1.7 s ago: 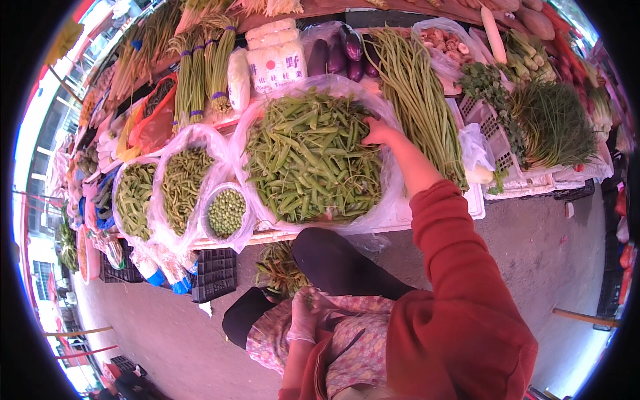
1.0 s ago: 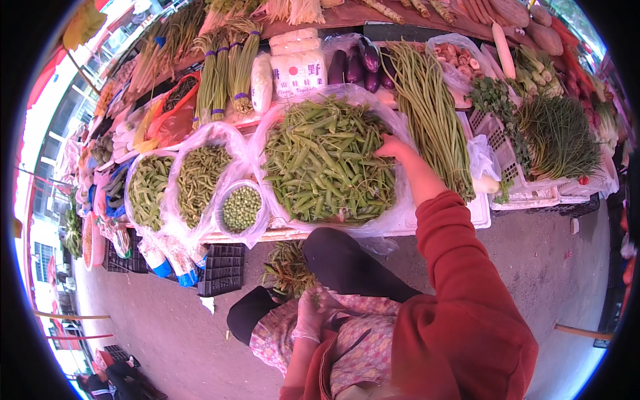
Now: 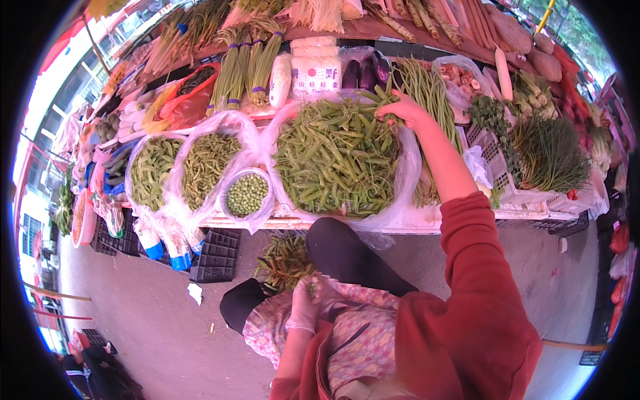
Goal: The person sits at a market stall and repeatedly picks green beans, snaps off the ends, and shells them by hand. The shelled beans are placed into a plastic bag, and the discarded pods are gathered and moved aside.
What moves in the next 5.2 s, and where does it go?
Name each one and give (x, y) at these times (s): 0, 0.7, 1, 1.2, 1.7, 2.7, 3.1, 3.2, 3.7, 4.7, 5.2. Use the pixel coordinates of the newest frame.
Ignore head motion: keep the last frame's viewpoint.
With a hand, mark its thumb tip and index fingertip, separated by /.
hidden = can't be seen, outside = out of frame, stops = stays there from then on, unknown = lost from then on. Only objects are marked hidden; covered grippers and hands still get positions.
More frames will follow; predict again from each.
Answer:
pale yellow-green pea pod: hidden hidden hidden (341, 107) (344, 116) (321, 174) (292, 252) (292, 253) (291, 259) (296, 264) (300, 260)
handful of shelled peas: (311, 290) (306, 289) (308, 289) (308, 291) (310, 290) (303, 283) (302, 275) (302, 277) (304, 279) (307, 284) (302, 289)
handful of green pea pods: (385, 100) (331, 102) hidden hidden hidden hidden hidden hidden hidden hidden hidden
left hand: (312, 278)/(317, 275) (306, 278)/(309, 279) (307, 278)/(310, 279) (307, 278)/(311, 279) (309, 277)/(312, 279) (296, 266)/(304, 269) (297, 257)/(304, 256) (299, 260)/(306, 259) (298, 265)/(306, 272) (304, 270)/(309, 269) (297, 272)/(304, 273)
right hand: (377, 112)/(379, 96) (338, 89)/(329, 83) (330, 119)/(326, 103) (313, 159)/(308, 141) (343, 143)/(344, 144) (338, 177)/(335, 170) (310, 249)/(306, 243) (310, 251)/(305, 246) (309, 258)/(306, 253) (308, 254)/(310, 257) (312, 238)/(299, 246)

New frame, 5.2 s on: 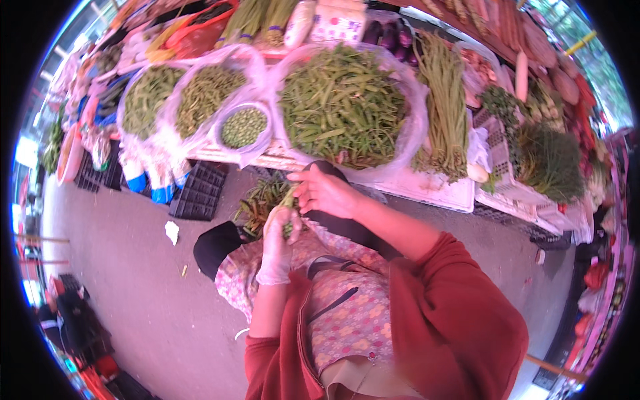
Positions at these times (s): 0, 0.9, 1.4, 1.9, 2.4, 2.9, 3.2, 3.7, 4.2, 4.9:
pale yellow-green pea pod: (290, 198) (295, 214) (303, 234) (318, 250) (320, 258) (342, 254) (342, 248) (342, 238) (324, 217) hidden
left hand: (285, 211)/(292, 213) (292, 215)/(305, 218) (304, 234)/(317, 247) (321, 254)/(328, 267) (327, 259)/(333, 271) (342, 256)/(350, 258) (345, 239)/(354, 243) (346, 235)/(353, 244) (336, 241)/(342, 254) (329, 238)/(336, 256)
right hand: (307, 176)/(291, 184) (300, 217)/(299, 215) (311, 234)/(311, 239) (323, 253)/(326, 255) (331, 255)/(332, 255) (341, 245)/(343, 246) (344, 238)/(341, 233) (346, 223)/(345, 226) (331, 206)/(330, 208) (304, 219)/(297, 220)

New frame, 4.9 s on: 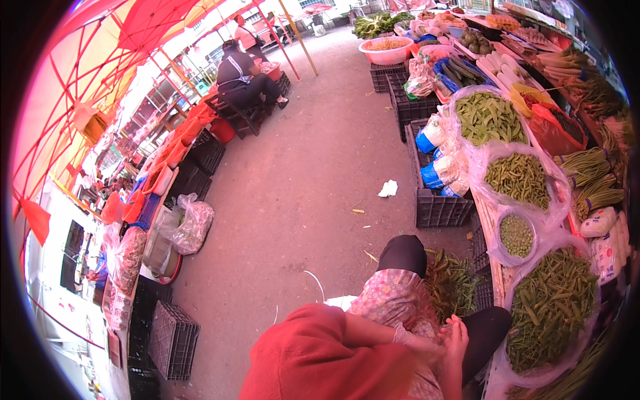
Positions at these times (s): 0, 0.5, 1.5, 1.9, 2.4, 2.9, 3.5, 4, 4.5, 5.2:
handful of shelled peas: hidden hidden hidden hidden (426, 336) (495, 240) hidden hidden hidden hidden
left hand: (448, 351)/(432, 361) (450, 348)/(433, 361) (451, 346)/(433, 359) (449, 345)/(432, 358) (446, 324)/(432, 336) (503, 222)/(501, 234) (531, 193)/(516, 209) (482, 212)/(495, 218) (457, 247)/(465, 258) (467, 245)/(472, 257)
right hand: (458, 323)/(454, 316) (457, 323)/(450, 320) (458, 322)/(446, 321) (457, 321)/(445, 321) (456, 322)/(442, 319) (447, 316)/(432, 315) (445, 315)/(430, 313) (449, 318)/(441, 311) (481, 316)/(483, 306) (525, 255)/(527, 256)

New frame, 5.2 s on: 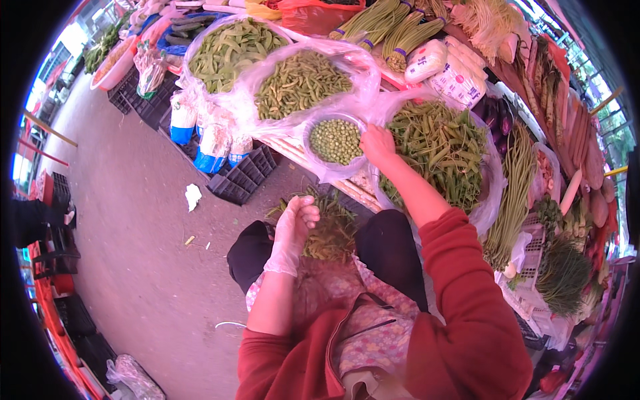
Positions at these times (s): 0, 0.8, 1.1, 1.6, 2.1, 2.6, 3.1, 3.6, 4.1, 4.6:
green pea pod: hidden hidden hidden hidden hidden hidden hidden (384, 208) (370, 225) (360, 225)
left hand: (295, 198)/(310, 201) (287, 202)/(300, 202) (285, 206)/(300, 206) (300, 209)/(309, 211) (299, 211)/(308, 212) (296, 211)/(306, 214) (297, 215)/(307, 218) (373, 224)/(375, 228) (371, 228)/(373, 237) (364, 230)/(365, 238)
right hand: (362, 144)/(365, 144) (331, 213)/(330, 205) (396, 200)/(395, 196) (391, 192)/(388, 190) (396, 177)/(395, 177) (409, 172)/(413, 164) (420, 172)/(426, 172) (396, 214)/(392, 202) (388, 235)/(386, 224) (380, 235)/(378, 227)

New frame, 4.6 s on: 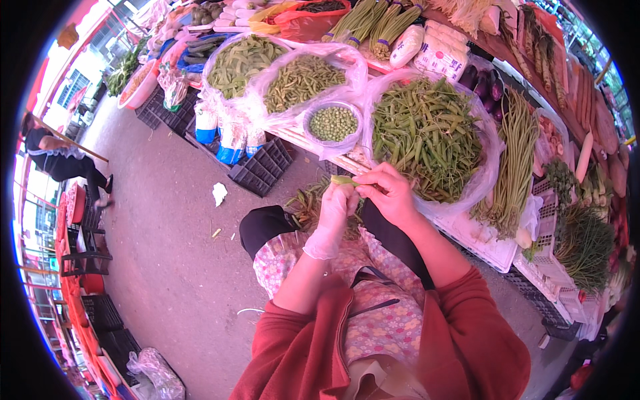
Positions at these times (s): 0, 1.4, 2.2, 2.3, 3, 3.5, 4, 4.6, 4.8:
green pea pod: (343, 180) (345, 172) (351, 176) (356, 173) hidden hidden (336, 224) (339, 221) (340, 218)
left hand: (348, 185)/(350, 192) (348, 185)/(345, 176) (356, 186)/(352, 191) (356, 186)/(357, 191) (352, 218)/(361, 221) (353, 226)/(359, 234) (327, 216)/(340, 218) (333, 211)/(343, 213) (332, 213)/(342, 215)
right hand: (363, 188)/(359, 180) (367, 174)/(360, 167) (373, 173)/(366, 168) (375, 167)/(369, 161) (357, 220)/(353, 216) (357, 226)/(353, 225) (337, 236)/(343, 225) (344, 224)/(343, 224) (343, 227)/(344, 222)

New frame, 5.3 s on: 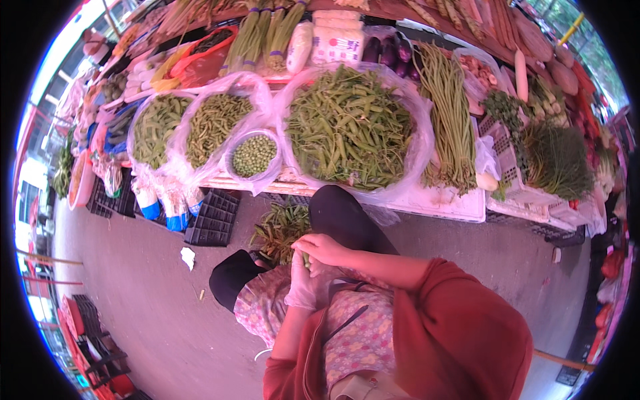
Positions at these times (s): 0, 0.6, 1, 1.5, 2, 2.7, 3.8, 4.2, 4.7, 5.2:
green pea pod: (305, 256) (308, 245) (301, 242) (296, 250) (298, 245) hidden hidden hidden hidden hidden
short light green pea pod: hidden hidden hidden hidden hidden (393, 108) (280, 217) (284, 218) hidden hidden
left hand: (297, 245)/(311, 246) (307, 248)/(315, 248) (299, 250)/(307, 243) (294, 257)/(297, 247) (293, 251)/(300, 250) (299, 245)/(302, 245) (283, 217)/(292, 223) (285, 218)/(294, 222) (261, 230)/(280, 240) (282, 238)/(294, 245)
right hand: (297, 245)/(296, 245) (305, 227)/(299, 229) (316, 224)/(308, 214) (396, 124)/(393, 121) (394, 139)/(391, 136) (398, 115)/(393, 110) (301, 214)/(296, 211) (297, 210)/(291, 207) (306, 225)/(291, 198) (412, 146)/(411, 144)

